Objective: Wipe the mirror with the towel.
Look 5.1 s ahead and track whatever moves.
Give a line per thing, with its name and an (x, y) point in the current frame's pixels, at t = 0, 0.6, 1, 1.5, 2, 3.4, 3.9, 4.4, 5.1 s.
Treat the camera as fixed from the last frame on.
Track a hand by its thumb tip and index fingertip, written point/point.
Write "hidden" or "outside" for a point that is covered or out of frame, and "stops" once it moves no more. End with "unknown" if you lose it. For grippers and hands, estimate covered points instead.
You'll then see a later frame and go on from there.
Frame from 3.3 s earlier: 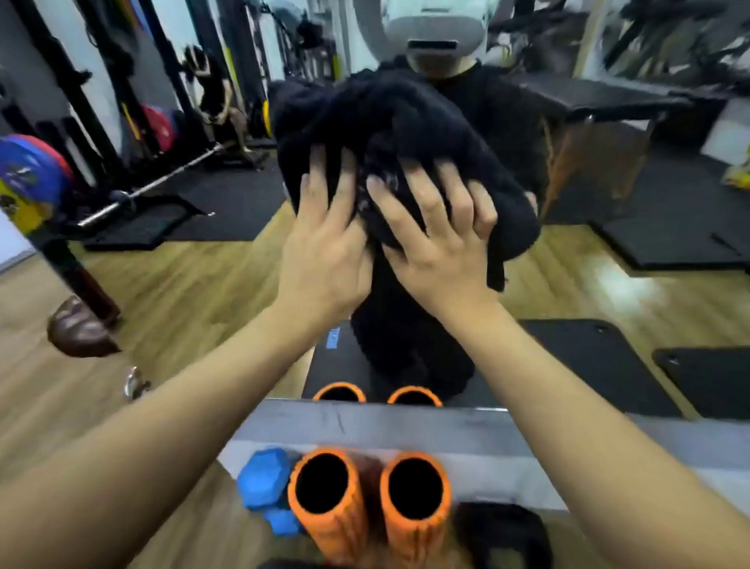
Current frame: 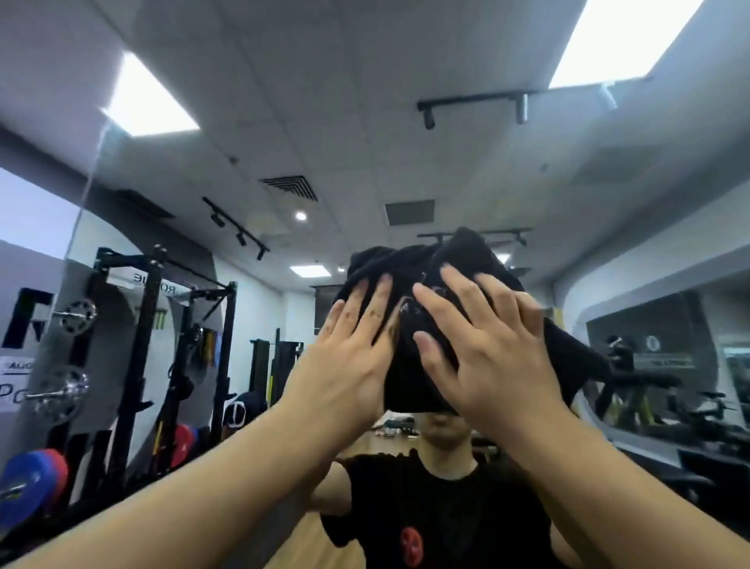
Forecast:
black towel: (451, 317) (340, 153) (302, 130) (280, 119) (279, 116) (275, 116) (333, 116) (468, 111) (496, 130)
left hand: (383, 367)/(396, 300) (320, 198)/(313, 134) (267, 163)/(262, 103) (245, 139)/(223, 89) (242, 135)/(226, 88) (235, 143)/(224, 96) (314, 148)/(305, 105) (430, 126)/(429, 136) (491, 113)/(488, 79)
right hand: (427, 322)/(428, 283) (316, 140)/(324, 115) (265, 114)/(298, 75) (238, 104)/(269, 65) (237, 100)/(267, 60) (236, 105)/(262, 67) (316, 100)/(339, 66) (487, 83)/(510, 59) (512, 130)/(533, 86)

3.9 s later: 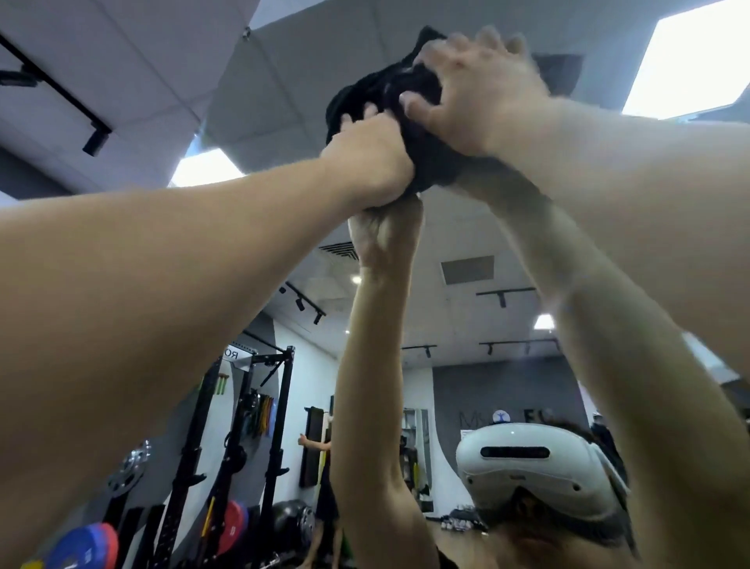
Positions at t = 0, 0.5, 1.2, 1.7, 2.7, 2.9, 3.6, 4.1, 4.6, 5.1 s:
black towel: (420, 117) (620, 69) (669, 89) outside (342, 20) (302, 39) (420, 14) outside outside outside
left hand: (397, 158)/(384, 115) (568, 93)/(567, 105) (661, 64)/(636, 35) outside (324, 11)/(323, 4) (283, 35)/(281, 24) outside/(413, 0) outside outside outside
right hand: (404, 91)/(428, 58) (650, 26)/(672, 1) (718, 68)/(729, 16) outside outside (288, 19)/(302, 1) (439, 11)/outside outside outside outside

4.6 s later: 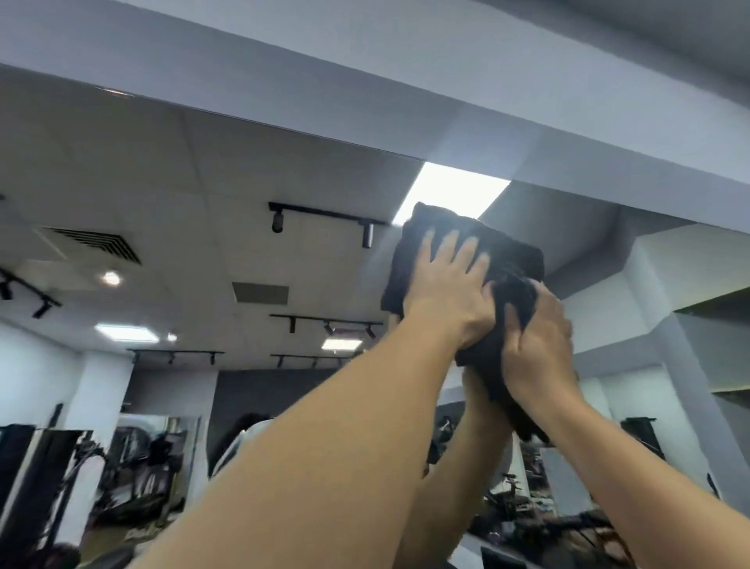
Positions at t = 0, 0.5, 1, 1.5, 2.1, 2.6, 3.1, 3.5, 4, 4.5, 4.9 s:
black towel: (483, 299) (419, 321) (16, 285) outside (355, 455) (568, 490) outside outside outside outside outside
left hand: (492, 279)/(484, 245) (417, 307)/(415, 257) (26, 275)/(48, 200) outside/(19, 277) (369, 498)/(375, 401) (561, 506)/(573, 374) outside outside outside outside outside
right hand: (510, 304)/(523, 280) (422, 330)/(461, 307) outside/(48, 244) outside/(12, 325) (398, 558)/(420, 475) (646, 564)/(620, 490) outside outside outside unknown

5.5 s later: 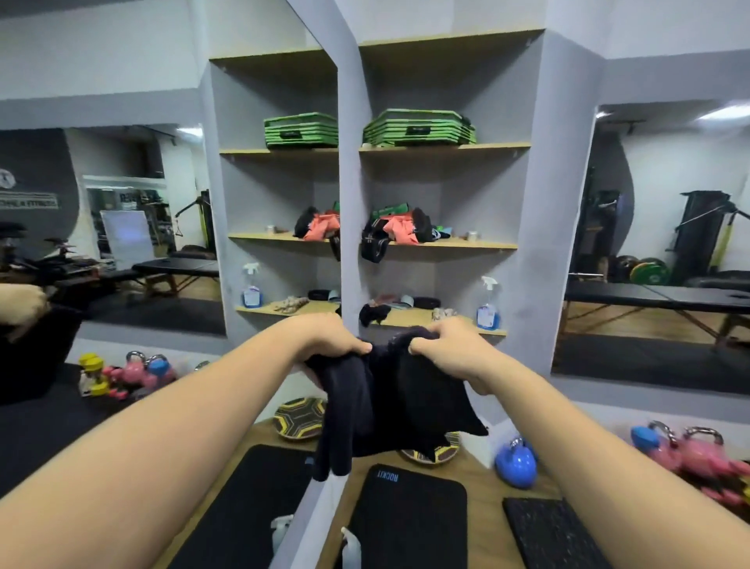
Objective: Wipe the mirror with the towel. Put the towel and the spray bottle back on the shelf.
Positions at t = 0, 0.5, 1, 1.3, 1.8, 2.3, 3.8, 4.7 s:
black towel: (393, 397) (403, 333) (397, 277) (399, 260) (391, 260) (383, 304) (340, 538) (387, 283)
frosted translucent spray bottle: (350, 553) (350, 553) hidden hidden hidden hidden (350, 503) (404, 257)
left hand: (371, 348)/(346, 356) (377, 264)/(377, 277) (370, 257)/(366, 247) (382, 256)/(383, 254) (374, 236)/(367, 230) (374, 280)/(372, 278) (346, 511)/(341, 511) (394, 254)/(392, 253)
right hand: (413, 350)/(419, 359) (401, 303)/(406, 288) (400, 249)/(395, 232) (401, 238)/(397, 229) (418, 244)/(412, 246) (381, 281)/(384, 284) (351, 501)/(352, 503) (404, 248)/(405, 257)

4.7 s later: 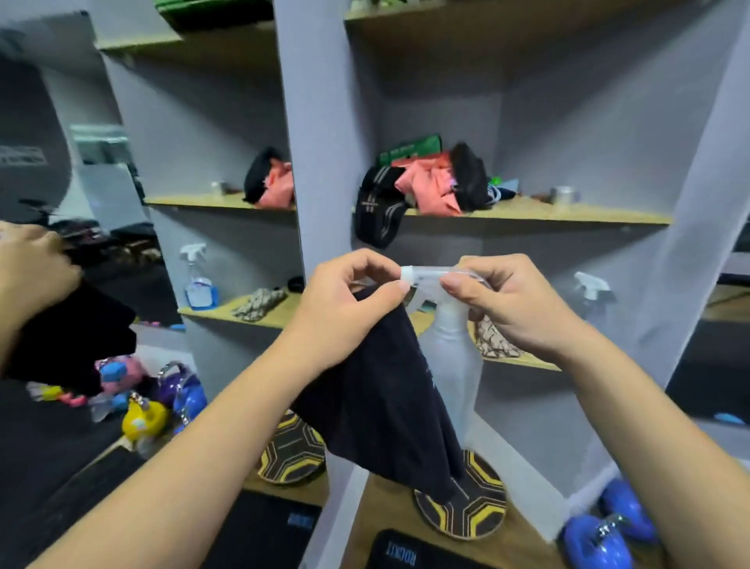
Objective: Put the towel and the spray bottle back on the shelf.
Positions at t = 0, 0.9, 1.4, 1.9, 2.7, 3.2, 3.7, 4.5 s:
black towel: (381, 399) (435, 333) (442, 319) (447, 305) (498, 355) (509, 357) (500, 338) (442, 312)
frosted translucent spray bottle: (449, 364) (544, 381) (519, 369) (519, 306) (535, 308) (538, 317) (532, 310) (532, 307)
left hand: (406, 289)/(402, 286) (489, 268)/(491, 263) (487, 265)/(486, 260) (482, 261)/(487, 244) (534, 328)/(534, 311) (540, 332)/(537, 319) (521, 300)/(518, 302) (428, 297)/(424, 293)
right hand: (442, 275)/(446, 305) (544, 261)/(543, 299) (517, 262)/(515, 293) (510, 244)/(524, 261) (540, 276)/(549, 287) (540, 283)/(544, 290) (523, 278)/(535, 283) (455, 297)/(455, 302)

